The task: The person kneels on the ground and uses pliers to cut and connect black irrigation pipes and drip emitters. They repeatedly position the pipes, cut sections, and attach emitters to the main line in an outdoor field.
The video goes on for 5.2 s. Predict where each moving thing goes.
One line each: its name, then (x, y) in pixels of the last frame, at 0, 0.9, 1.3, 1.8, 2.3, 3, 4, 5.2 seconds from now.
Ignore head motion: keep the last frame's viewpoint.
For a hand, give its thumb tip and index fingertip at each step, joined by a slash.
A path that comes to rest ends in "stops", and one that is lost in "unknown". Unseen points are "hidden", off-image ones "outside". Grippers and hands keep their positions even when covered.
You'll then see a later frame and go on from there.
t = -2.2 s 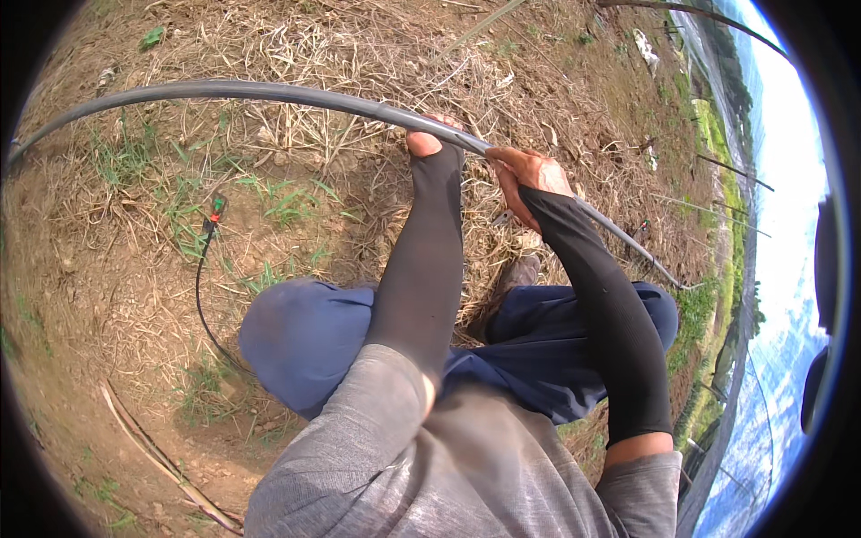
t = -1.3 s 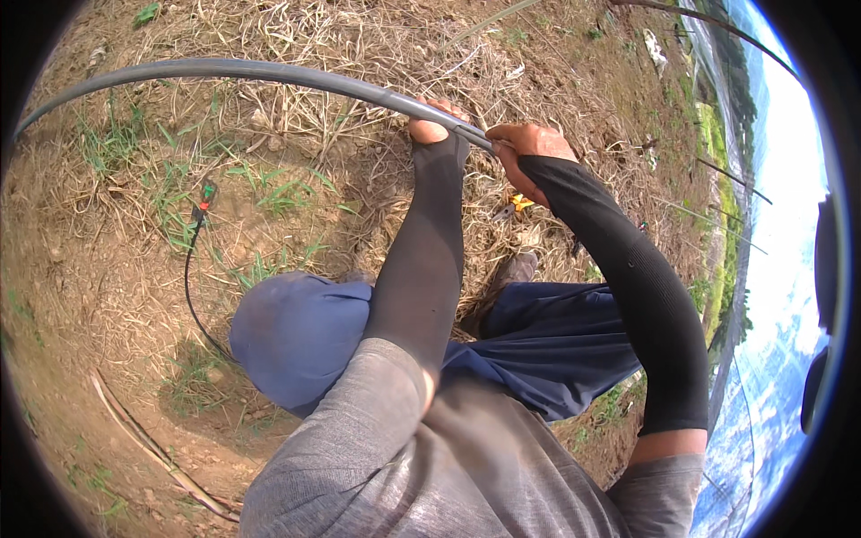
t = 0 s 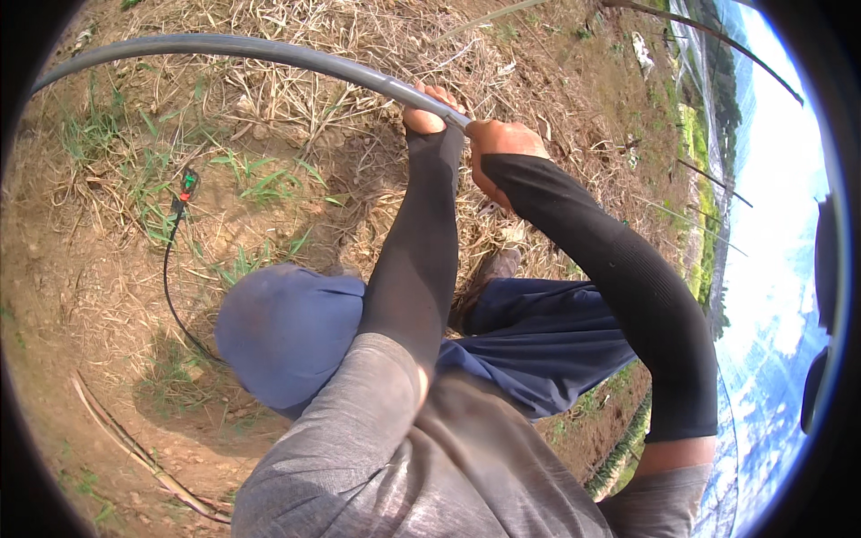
long dark grey irrigation pipe: (420, 101) (430, 108) (431, 107) (432, 111) (425, 103) (424, 103) (354, 74) (263, 79)
micro-sprinkler with thin black tube: (167, 258) (167, 258) (167, 258) (167, 258) (167, 258) (167, 258) (167, 258) (232, 151)
red-handled screwdriver: hidden (464, 123) (463, 121) (491, 147) (499, 151) (479, 131) (448, 218) (458, 239)
left hand: (413, 80)/(432, 99) (415, 84)/(431, 101) (416, 82)/(430, 97) (415, 87)/(429, 101) (418, 82)/(430, 100) (418, 79)/(429, 102) (350, 78)/(362, 81) (282, 59)/(249, 58)
right hand: (478, 143)/(472, 133) (477, 134)/(474, 130) (471, 134)/(467, 132) (494, 143)/(484, 139) (504, 157)/(497, 148) (481, 139)/(470, 138) (469, 230)/(447, 225) (446, 152)/(413, 67)

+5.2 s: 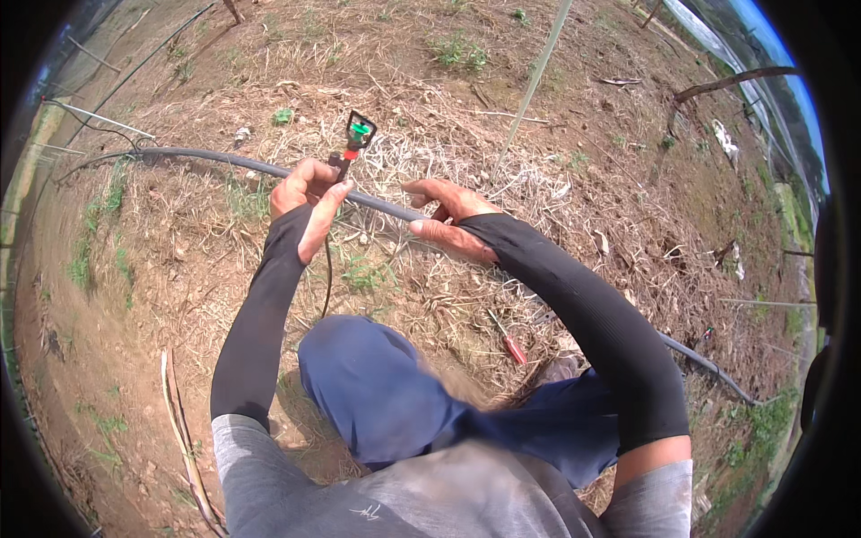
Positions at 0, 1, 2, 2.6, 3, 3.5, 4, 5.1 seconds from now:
long dark grey irrigation pipe: (377, 204) (475, 250) stops
micro-sprinkler with thin black tube: (330, 231) (545, 36) (492, 213) (403, 172) (485, 147) (456, 123) (507, 77) (478, 79)
yellow-handled pliers: (561, 310) (561, 310) (561, 310) (561, 310) (561, 310) (561, 303) (565, 315) (580, 252)

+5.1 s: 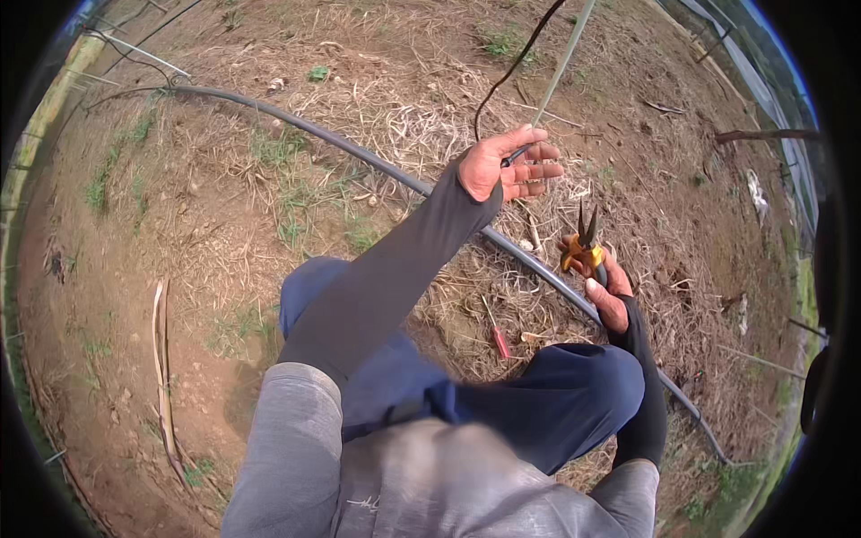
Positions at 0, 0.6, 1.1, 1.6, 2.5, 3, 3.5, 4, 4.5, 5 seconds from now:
long dark grey irrigation pipe: (495, 237) (495, 237) (495, 237) (495, 237) (495, 237) (488, 225) (485, 225) (497, 220) stops
micro-sprinkler with thin black tube: (518, 61) (557, 93) (531, 94) (581, 52) (577, 48) (524, 153) (525, 161) (512, 160) (514, 167) (510, 168)
yellow-handled pliers: (585, 252) (572, 237) (573, 237) (557, 246) (565, 265) (561, 256) (550, 256) (528, 243) stops
left hand: (537, 132)/(557, 141) (534, 122)/(581, 158) (530, 123)/(582, 161) (535, 136)/(585, 171) (549, 153)/(592, 192) (470, 186)/(479, 200) (473, 218)/(484, 218) (473, 207)/(490, 211) (478, 211)/(492, 210) (498, 217)/(495, 211)
right hand: (593, 290)/(584, 251) (573, 287)/(552, 234) (563, 276)/(554, 257) (568, 270)/(559, 232) (551, 281)/(551, 242) (548, 272)/(561, 252) (553, 273)/(566, 258) (543, 264)/(550, 248) stops

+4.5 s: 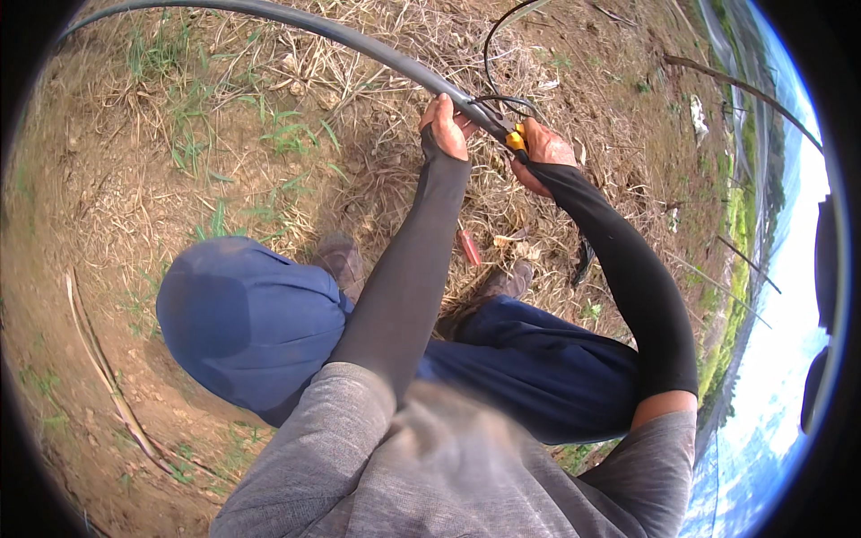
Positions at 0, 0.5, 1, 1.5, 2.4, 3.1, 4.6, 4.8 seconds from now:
long dark grey irrigation pipe: (464, 102) (468, 103) (466, 105) (469, 106) (470, 105) (455, 103) (454, 119) (447, 107)
micro-sprinkler with thin black tube: (487, 43) (483, 44) (478, 46) (478, 54) (483, 66) (487, 49) outside outside
yellow-handled pliers: (515, 139) (514, 138) (518, 134) (521, 136) (524, 129) (559, 181) (518, 227) (518, 227)
left hand: (440, 94)/(455, 93) (469, 102)/(460, 94) (491, 102)/(473, 98) (492, 104)/(476, 100) (492, 98)/(478, 97) (456, 110)/(458, 106) (501, 165)/(493, 157) (501, 178)/(512, 166)
right hand: (524, 161)/(529, 138) (524, 158)/(526, 136) (529, 144)/(528, 122) (533, 147)/(529, 121) (534, 135)/(530, 110) (569, 189)/(555, 160) (577, 256)/(584, 254) (581, 258)/(585, 257)

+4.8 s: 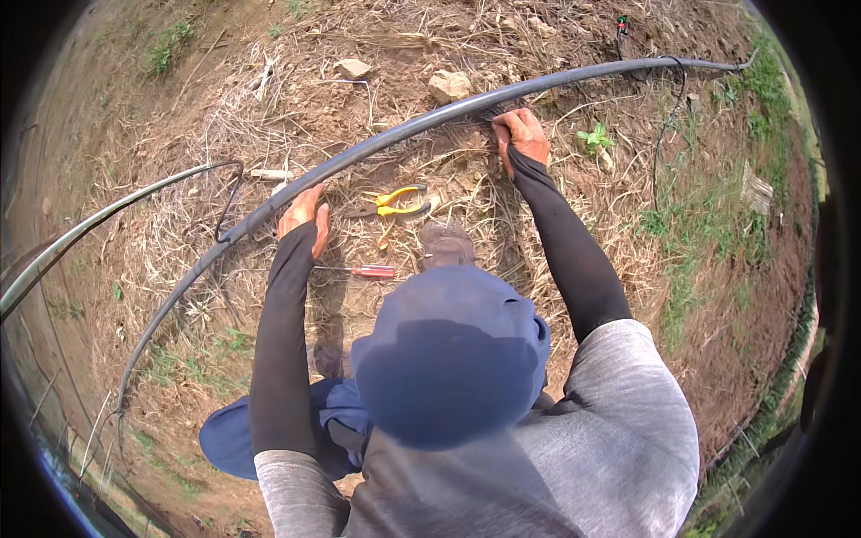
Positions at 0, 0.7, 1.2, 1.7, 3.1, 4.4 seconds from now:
left hand: (322, 206)/(319, 183) (379, 193)/(378, 177) (481, 170)/(492, 143) (479, 169)/(496, 133) (315, 186)/(312, 177) unknown
right hand: (501, 127)/(502, 121) (515, 123)/(516, 115) (511, 127)/(510, 125) (509, 132)/(509, 130) (412, 82)/(404, 67) unknown

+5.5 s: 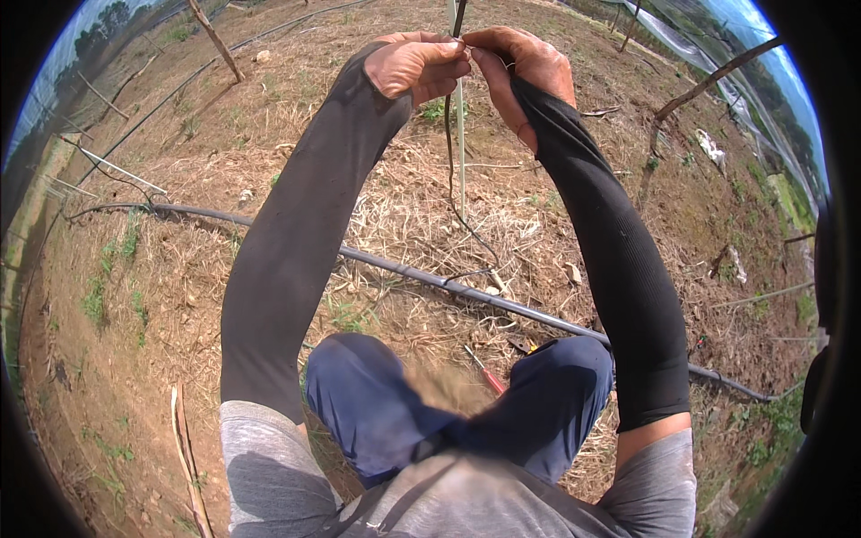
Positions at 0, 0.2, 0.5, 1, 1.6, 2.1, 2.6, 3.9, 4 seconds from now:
micro-sprinkler with thin black tube: (448, 118) (448, 118) (448, 118) (448, 118) (430, 114) (449, 142) (442, 118) (450, 131) (448, 131)
left hand: (453, 45)/(460, 46) (453, 53)/(448, 47) (437, 39)/(430, 40) (442, 31)/(441, 46) (451, 26)/(455, 36) (470, 69)/(475, 77) (435, 38)/(434, 45) (470, 41)/(459, 35) (466, 39)/(458, 36)
right hand: (478, 52)/(474, 44) (489, 51)/(480, 44) (493, 50)/(483, 44) (504, 39)/(496, 35) (464, 63)/(459, 56) (471, 37)/(464, 22) (480, 39)/(478, 35) (480, 34)/(475, 22) (481, 30)/(477, 18)

